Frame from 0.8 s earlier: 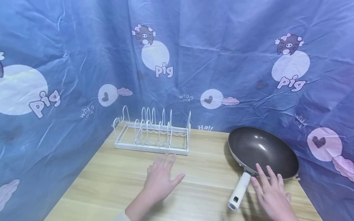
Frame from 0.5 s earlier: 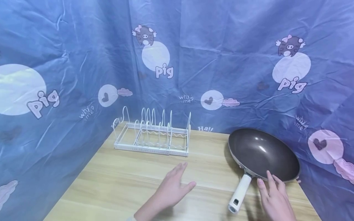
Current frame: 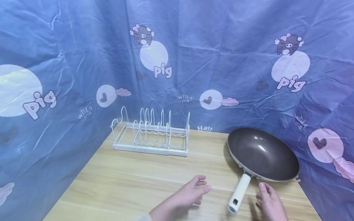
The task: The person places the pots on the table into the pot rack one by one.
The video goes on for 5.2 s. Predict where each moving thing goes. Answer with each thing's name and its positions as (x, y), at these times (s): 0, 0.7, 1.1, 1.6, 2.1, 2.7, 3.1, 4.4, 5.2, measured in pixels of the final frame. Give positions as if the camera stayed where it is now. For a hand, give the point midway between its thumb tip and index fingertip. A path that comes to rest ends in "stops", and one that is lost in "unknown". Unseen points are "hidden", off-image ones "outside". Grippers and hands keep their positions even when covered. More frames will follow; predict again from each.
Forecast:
white wok with dark interior: (262, 156) (262, 155) (261, 155) (260, 155) (257, 146) (252, 138) (245, 135) (212, 114) (187, 104)
left hand: (213, 185) (243, 200) (250, 209) (246, 215) (238, 210) (223, 206) (217, 203) (201, 210) (191, 203)
right hand: (270, 185) (250, 180) (247, 180) (246, 182) (240, 177) (226, 174) (222, 170) (197, 163) (179, 157)

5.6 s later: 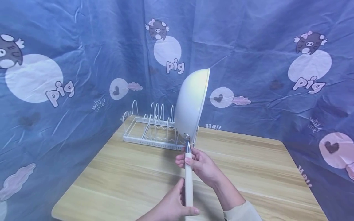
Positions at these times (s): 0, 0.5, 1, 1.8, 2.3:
white wok with dark interior: (191, 107) (189, 115) (188, 118) stops
right hand: (185, 156) (187, 158) (188, 158) (190, 160) (190, 163)

